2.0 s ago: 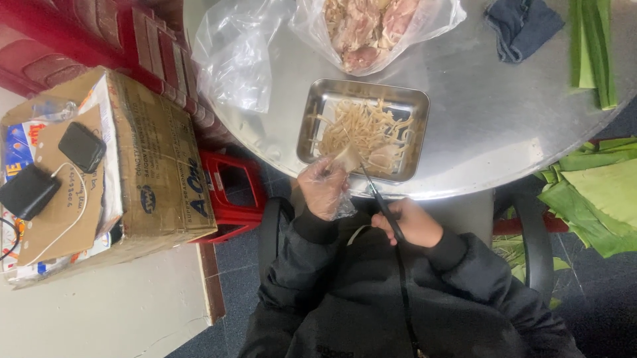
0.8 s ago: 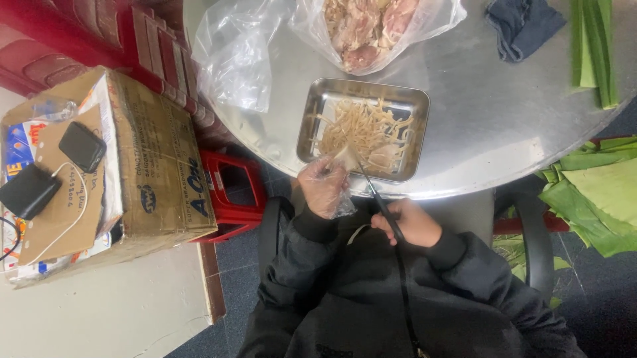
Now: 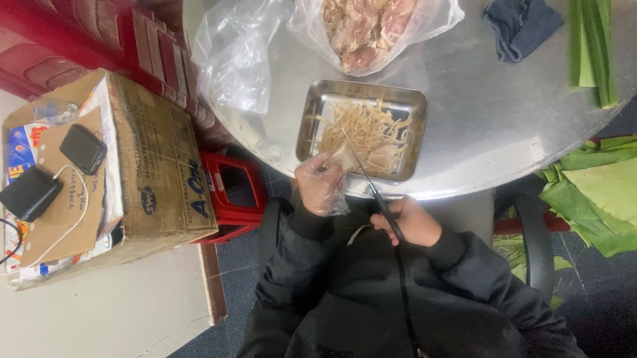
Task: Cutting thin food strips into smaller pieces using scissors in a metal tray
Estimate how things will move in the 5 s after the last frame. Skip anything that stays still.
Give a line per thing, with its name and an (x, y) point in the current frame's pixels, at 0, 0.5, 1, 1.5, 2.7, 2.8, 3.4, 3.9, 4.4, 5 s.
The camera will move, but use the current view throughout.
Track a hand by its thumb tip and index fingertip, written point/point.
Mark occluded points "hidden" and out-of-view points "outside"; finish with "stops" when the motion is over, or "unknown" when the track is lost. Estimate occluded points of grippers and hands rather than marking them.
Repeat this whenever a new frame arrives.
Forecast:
left hand: (341, 166)/(343, 164) (334, 165)/(334, 159) (345, 167)/(344, 161) (346, 162)/(346, 158) (340, 160)/(340, 158) (341, 159)/(342, 156) (345, 161)/(345, 161) (343, 158)/(333, 152) stops

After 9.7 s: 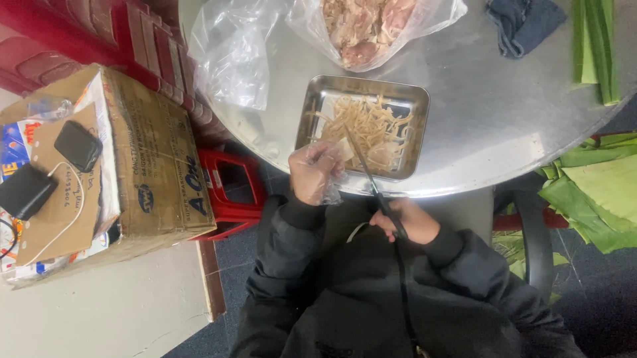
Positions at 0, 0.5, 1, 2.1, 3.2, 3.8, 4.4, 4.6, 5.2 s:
pale flat piece of pork skin: (340, 150) (345, 151) (345, 152) (345, 152) (340, 147) (341, 143) (341, 140) (340, 137) (338, 131)

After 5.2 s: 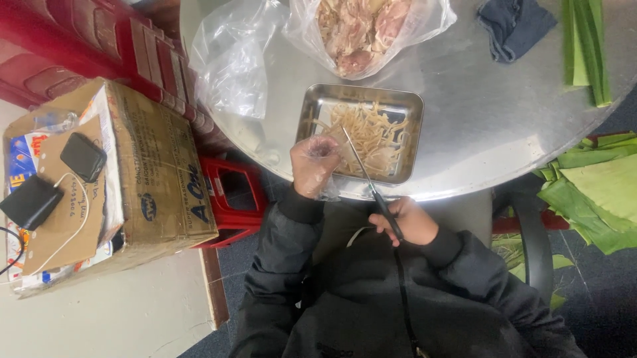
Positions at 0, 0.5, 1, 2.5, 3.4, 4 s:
left hand: (342, 153)/(341, 146) (342, 155)/(343, 149) (347, 154)/(346, 148) (349, 150)/(347, 144) (346, 149)/(345, 142) (356, 144)/(353, 138)

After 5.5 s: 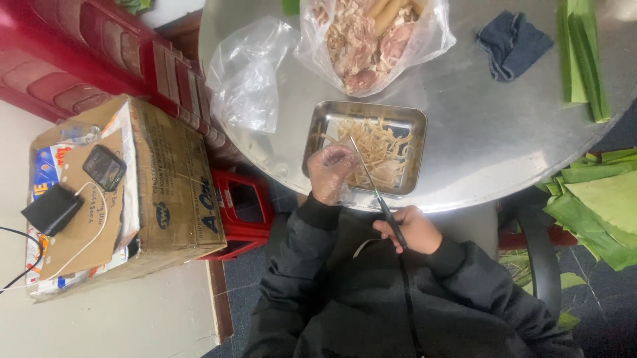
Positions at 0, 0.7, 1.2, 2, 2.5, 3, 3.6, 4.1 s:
left hand: (358, 157)/(355, 150) (361, 158)/(354, 150) (355, 164)/(353, 161) (359, 173)/(363, 144) (361, 175)/(358, 156) (359, 175)/(355, 150) (354, 170)/(346, 141) (346, 172)/(331, 130)
right hand: (372, 225)/(384, 239) (374, 222)/(388, 233) (371, 225)/(381, 229) (382, 229)/(389, 240) (385, 231)/(381, 243) (389, 235)/(378, 247) (389, 236)/(378, 246) (382, 239)/(379, 248)

